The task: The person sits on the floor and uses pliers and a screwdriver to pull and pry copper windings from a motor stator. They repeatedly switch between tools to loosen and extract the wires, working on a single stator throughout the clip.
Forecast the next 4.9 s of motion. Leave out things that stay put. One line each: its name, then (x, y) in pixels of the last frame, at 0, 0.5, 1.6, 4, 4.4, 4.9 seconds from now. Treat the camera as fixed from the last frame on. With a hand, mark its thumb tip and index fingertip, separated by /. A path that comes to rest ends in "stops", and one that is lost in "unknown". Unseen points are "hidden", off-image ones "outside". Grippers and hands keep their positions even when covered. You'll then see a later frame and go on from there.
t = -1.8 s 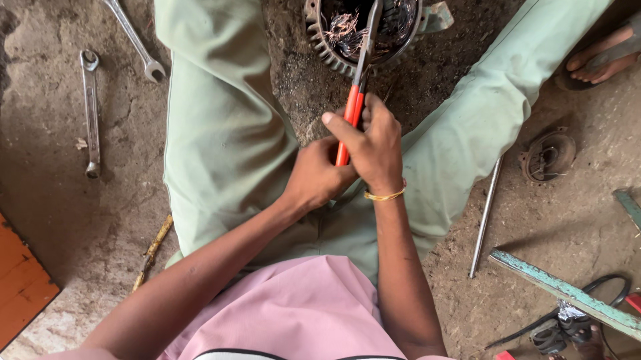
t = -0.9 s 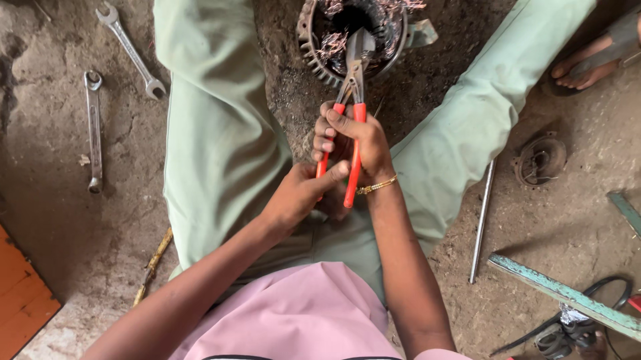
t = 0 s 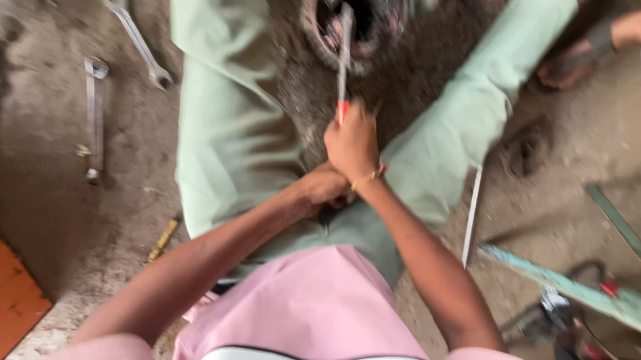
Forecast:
orange-handled cutting pliers: (344, 90) (356, 91) (347, 139) (386, 100) stops
green-handled screwdriver: (358, 154) (358, 154) (358, 154) (358, 154) (354, 161) (442, 163)
motor stator with copper windings: (356, 20) (356, 20) (359, 14) (364, 34) (358, 26) (364, 23)
left hand: (357, 197)/(358, 190) (374, 174)/(361, 165) (343, 58)/(345, 14) (334, 31)/(323, 21) (337, 26)/(315, 1) (341, 32)/outside
right hand: (334, 113)/(344, 107) (344, 125)/(340, 98) (351, 172)/(335, 150) (426, 74)/(429, 70) (342, 162)/(349, 161) (443, 185)/(450, 175)

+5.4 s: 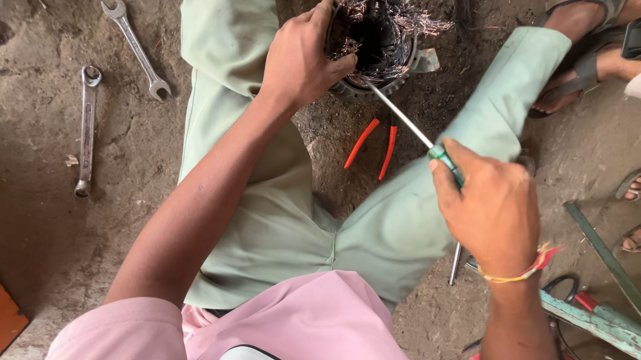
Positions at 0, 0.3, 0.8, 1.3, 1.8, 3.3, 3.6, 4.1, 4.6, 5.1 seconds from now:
green-handled screwdriver: (431, 146) (445, 118) (456, 73) (459, 64) (434, 86) (395, 182) (400, 184) (391, 181) (369, 139) (367, 117)
left hand: (349, 61)/(329, 7) (348, 60)/(327, 22) (348, 62)/(329, 21) (348, 63)/(329, 23) (348, 62)/(330, 8) (345, 60)/(333, 13) (347, 61)/(333, 15) (348, 60)/(334, 18) (345, 61)/(332, 20) (351, 62)/(332, 11)
right hand: (434, 160)/(445, 141) (453, 126)/(466, 112) (472, 75)/(487, 89) (482, 65)/(490, 72) (486, 104)/(478, 94) (378, 192)/(386, 173) (389, 190)/(393, 170) (382, 188)/(385, 169) (351, 135)/(364, 123) (351, 122)/(350, 140)

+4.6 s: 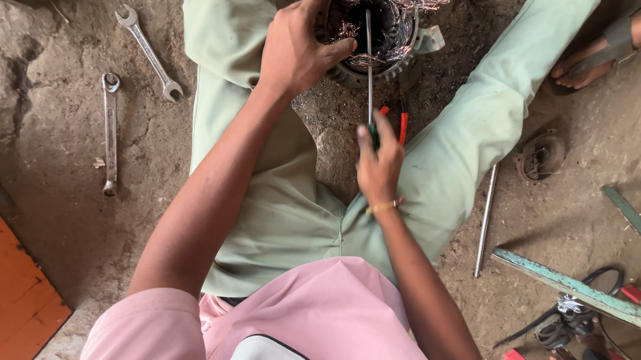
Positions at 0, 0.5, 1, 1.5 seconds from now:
green-handled screwdriver: (371, 120) (368, 98) (369, 71) (357, 68)
motor stator with copper windings: (371, 34) (368, 30) (370, 20) (363, 13)
left hand: (348, 46)/(333, 6) (354, 47)/outside (354, 38)/outside (348, 29)/outside
right hand: (359, 122)/(372, 109) (360, 109)/(360, 129) (363, 78)/(362, 98) (351, 85)/(348, 105)

